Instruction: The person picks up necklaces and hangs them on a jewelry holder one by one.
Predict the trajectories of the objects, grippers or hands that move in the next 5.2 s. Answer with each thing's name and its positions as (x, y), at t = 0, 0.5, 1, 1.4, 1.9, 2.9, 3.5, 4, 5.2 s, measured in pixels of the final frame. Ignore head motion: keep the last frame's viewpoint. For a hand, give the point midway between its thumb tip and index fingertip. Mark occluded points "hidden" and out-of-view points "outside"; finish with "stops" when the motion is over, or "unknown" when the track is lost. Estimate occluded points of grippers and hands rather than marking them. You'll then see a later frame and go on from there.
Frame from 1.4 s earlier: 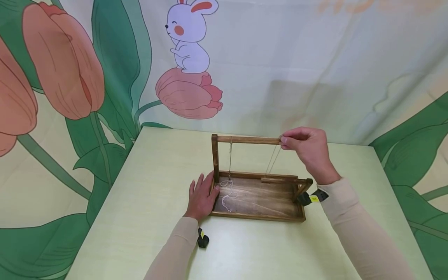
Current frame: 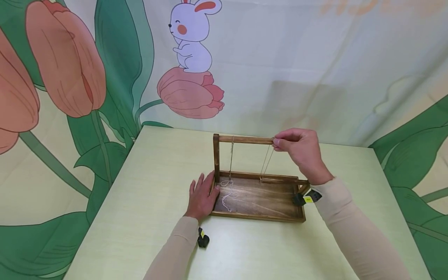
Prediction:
thin silver chain necklace: (267, 160) (263, 160) (261, 161) (256, 161) (254, 162) (247, 160) (248, 160) (250, 160) (251, 158)
right hand: (263, 139) (260, 140) (257, 141) (253, 142) (250, 143) (243, 144) (244, 146) (247, 147) (247, 152)

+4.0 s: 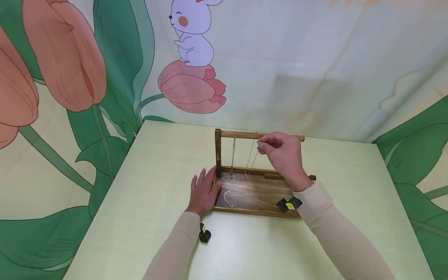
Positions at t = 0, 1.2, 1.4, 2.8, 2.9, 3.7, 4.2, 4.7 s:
right hand: (249, 142) (249, 148) (245, 153) (245, 144) (244, 144) (247, 144) stops

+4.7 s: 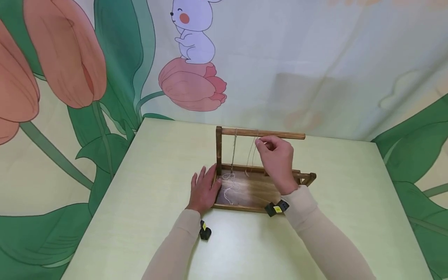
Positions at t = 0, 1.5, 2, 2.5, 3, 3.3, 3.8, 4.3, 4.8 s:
thin silver chain necklace: (251, 153) (259, 146) stops
pale gold chain necklace: (228, 187) (228, 187) (228, 187) (230, 190) (230, 184) (231, 179) (233, 173) (236, 170) (240, 167)
right hand: (248, 141) (231, 179) (232, 182) (226, 178) (227, 170) (228, 165) (229, 159) (231, 154) (234, 150)

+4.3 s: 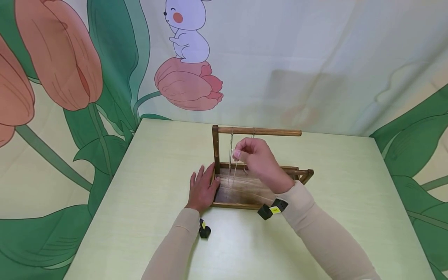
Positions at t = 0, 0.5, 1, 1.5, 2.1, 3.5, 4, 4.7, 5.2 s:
pale gold chain necklace: (233, 168) (237, 166) (238, 162) (241, 158) (247, 157) (265, 155) (275, 154) (287, 153) (293, 152)
right hand: (228, 152) (231, 149) (233, 147) (237, 144) (244, 141) (263, 138) (272, 138) (283, 136) (292, 134)

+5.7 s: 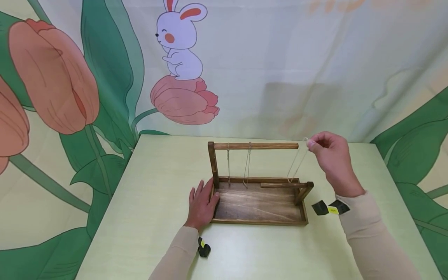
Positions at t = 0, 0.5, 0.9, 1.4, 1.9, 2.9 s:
pale gold chain necklace: (298, 161) (295, 157) (291, 159) (285, 160) (279, 162) (275, 157)
right hand: (294, 142) (292, 138) (287, 139) (281, 141) (277, 142) (269, 138)

